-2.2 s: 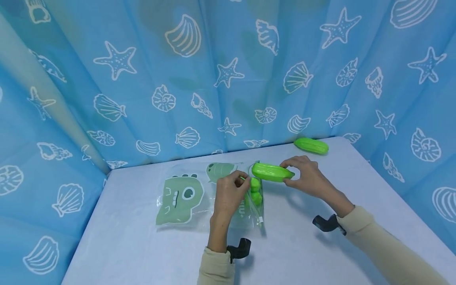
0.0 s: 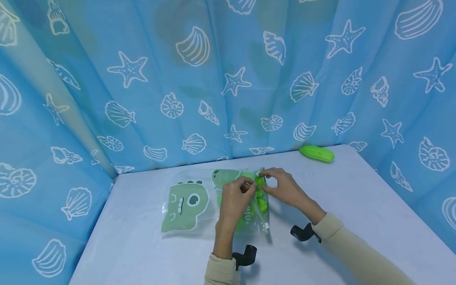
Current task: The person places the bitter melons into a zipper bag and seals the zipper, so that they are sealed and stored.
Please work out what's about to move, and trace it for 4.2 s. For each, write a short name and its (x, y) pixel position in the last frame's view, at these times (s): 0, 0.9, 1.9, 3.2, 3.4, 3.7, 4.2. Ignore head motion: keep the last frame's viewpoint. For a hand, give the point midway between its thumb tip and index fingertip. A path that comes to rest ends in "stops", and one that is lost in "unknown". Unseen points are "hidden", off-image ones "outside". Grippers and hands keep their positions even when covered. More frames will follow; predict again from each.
green bitter melon: (317, 154) (317, 154) (317, 154) (315, 153) (316, 154) (317, 155) (315, 169)
right hand: (262, 179) (307, 163) (329, 158) (324, 157) (325, 158) (327, 160) (326, 173)

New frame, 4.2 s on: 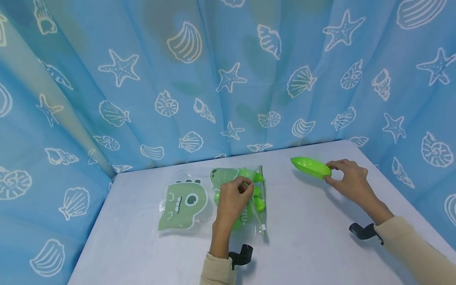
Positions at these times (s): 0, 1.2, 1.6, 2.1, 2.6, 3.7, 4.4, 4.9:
green bitter melon: (311, 167) (268, 194) (260, 194) (253, 195) hidden hidden hidden hidden
clear zipper bag with green dinosaur print: (212, 201) (212, 200) (212, 200) (211, 201) (210, 201) (236, 204) (248, 208) (272, 204)
left hand: (256, 182) (256, 182) (256, 182) (255, 182) (254, 181) (251, 177) (237, 173) (264, 191)
right hand: (325, 170) (283, 193) (271, 192) (257, 190) (256, 184) (279, 164) (285, 172) (311, 157)

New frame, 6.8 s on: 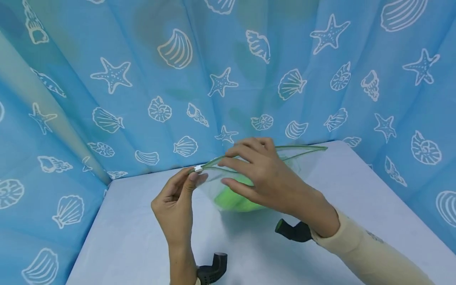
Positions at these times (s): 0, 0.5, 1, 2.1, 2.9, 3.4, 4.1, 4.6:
clear zipper bag with green dinosaur print: (255, 179) (251, 181) (248, 182) (240, 189) (237, 189) (237, 189) (235, 190) (233, 189)
left hand: (199, 172) (199, 173) (196, 172) (188, 173) (189, 172) (187, 172) (185, 172) (183, 172)
right hand: (228, 173) (206, 172) (207, 173) (227, 169) (240, 169) (247, 170) (256, 171) (258, 170)

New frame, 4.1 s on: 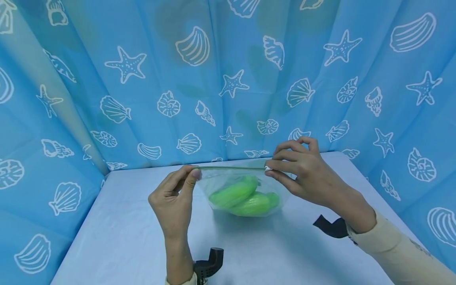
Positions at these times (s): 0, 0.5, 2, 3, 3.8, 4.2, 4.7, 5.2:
clear zipper bag with green dinosaur print: (248, 189) (247, 189) (245, 191) (243, 191) stops
right hand: (269, 172) (271, 172) (279, 173) (284, 171) (289, 174) (293, 174) (297, 173) (300, 174)

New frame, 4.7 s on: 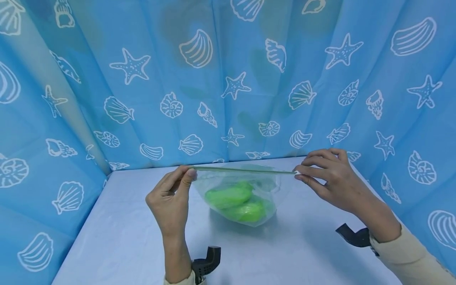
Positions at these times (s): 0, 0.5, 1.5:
clear zipper bag with green dinosaur print: (242, 193) (242, 194) (239, 203)

